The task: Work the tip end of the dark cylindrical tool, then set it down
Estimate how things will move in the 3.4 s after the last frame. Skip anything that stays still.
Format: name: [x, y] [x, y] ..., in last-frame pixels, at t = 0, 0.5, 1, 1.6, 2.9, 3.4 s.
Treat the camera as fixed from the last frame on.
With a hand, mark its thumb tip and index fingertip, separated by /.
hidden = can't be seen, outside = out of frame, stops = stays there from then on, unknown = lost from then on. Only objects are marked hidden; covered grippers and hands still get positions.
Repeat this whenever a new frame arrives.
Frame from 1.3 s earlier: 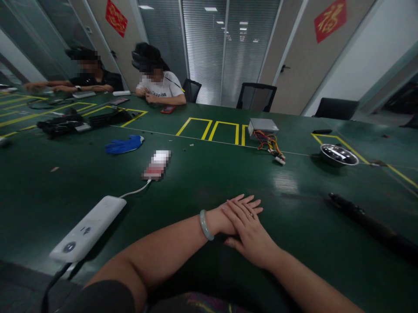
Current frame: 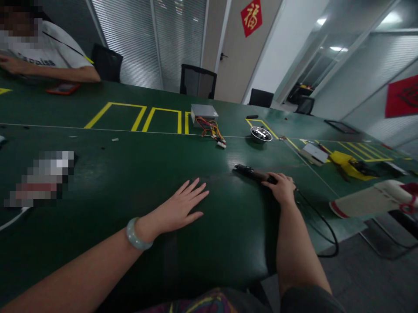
dark cylindrical electric screwdriver with cord: [258, 176] [177, 187] [178, 190] [165, 196] [173, 193] [168, 193]
left hand: [202, 215]/[211, 193] [204, 205]/[206, 179] [202, 200]/[206, 185] [189, 211]/[196, 195] [206, 200]/[207, 197] [206, 200]/[207, 196]
right hand: [264, 181]/[268, 174] [197, 196]/[200, 179] [231, 206]/[231, 206] [231, 197]/[230, 198] [217, 198]/[216, 198] [216, 198]/[214, 199]

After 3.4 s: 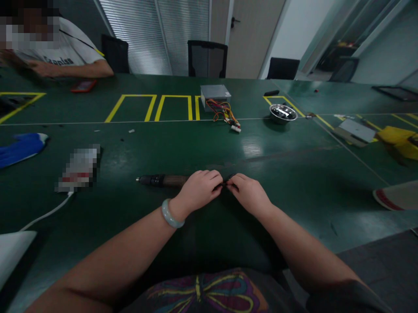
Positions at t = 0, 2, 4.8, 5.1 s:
dark cylindrical electric screwdriver with cord: [180, 182] hidden [245, 174] [179, 191]
left hand: [220, 188]/[222, 183] [220, 188]/[215, 167] [231, 201]/[230, 171] [210, 196]/[213, 176]

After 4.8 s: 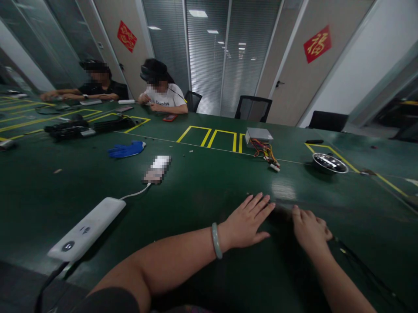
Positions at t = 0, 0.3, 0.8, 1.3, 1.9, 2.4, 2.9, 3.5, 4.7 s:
dark cylindrical electric screwdriver with cord: [283, 214] [222, 208] [223, 209] [224, 209] [226, 210] [227, 210] [226, 210] [227, 210] [222, 209]
left hand: [270, 235]/[274, 204] [248, 223]/[254, 204] [256, 233]/[259, 211] [257, 232]/[261, 223] [260, 232]/[256, 223] [262, 232]/[257, 223] [261, 232]/[259, 225] stops
right hand: [286, 212]/[281, 209] [237, 208]/[236, 200] unknown

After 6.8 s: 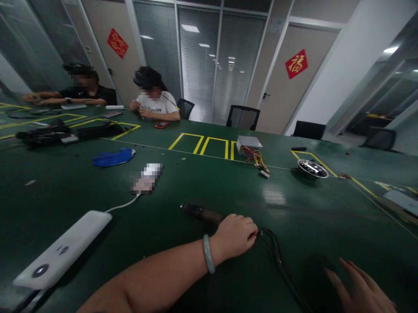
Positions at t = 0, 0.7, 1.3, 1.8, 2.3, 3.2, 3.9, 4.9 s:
left hand: [258, 238]/[254, 236] [255, 236]/[254, 228] [167, 186]/[166, 177] [150, 191]/[148, 185] [216, 210]/[223, 197] [246, 242]/[247, 227] [238, 240]/[240, 223] [169, 172]/[160, 171]
right hand: [330, 275]/[332, 261] [251, 240]/[251, 232] [249, 235]/[245, 225] [250, 234]/[245, 223] [252, 236]/[248, 223] [253, 238]/[250, 231] [248, 238]/[247, 229] [248, 238]/[246, 226]

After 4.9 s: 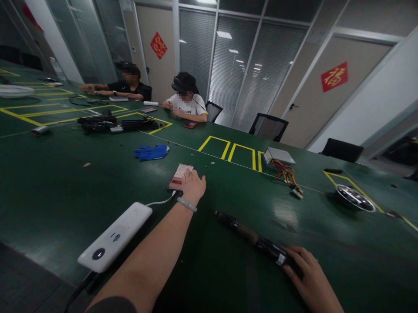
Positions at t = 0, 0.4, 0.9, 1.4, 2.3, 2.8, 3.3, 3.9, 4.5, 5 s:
left hand: [204, 176]/[194, 173] [203, 176]/[194, 175] [222, 181]/[215, 178] [238, 194]/[230, 188] [214, 177]/[213, 175] [186, 180]/[185, 175] [188, 179]/[186, 178] [272, 247]/[274, 231] [295, 272]/[298, 254] [303, 275]/[297, 264]

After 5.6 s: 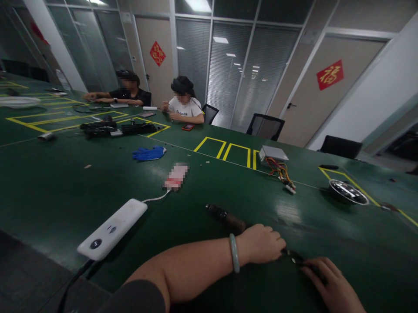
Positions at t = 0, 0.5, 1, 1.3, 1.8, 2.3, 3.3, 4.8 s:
dark cylindrical electric screwdriver with cord: [242, 227] [235, 219] [234, 220] [234, 220] [233, 219] [234, 219] [229, 219] [235, 220]
left hand: [284, 256]/[279, 247] [270, 240]/[269, 232] [270, 239]/[268, 233] [271, 242]/[268, 235] [270, 243]/[268, 236] [271, 242]/[268, 236] [272, 241]/[269, 237] [276, 245]/[279, 233]
right hand: [306, 271]/[304, 266] [290, 232]/[288, 234] [287, 242]/[283, 241] [283, 244]/[278, 241] [279, 246]/[274, 245] [278, 246]/[272, 244] [284, 243]/[278, 241] [286, 238]/[280, 238]

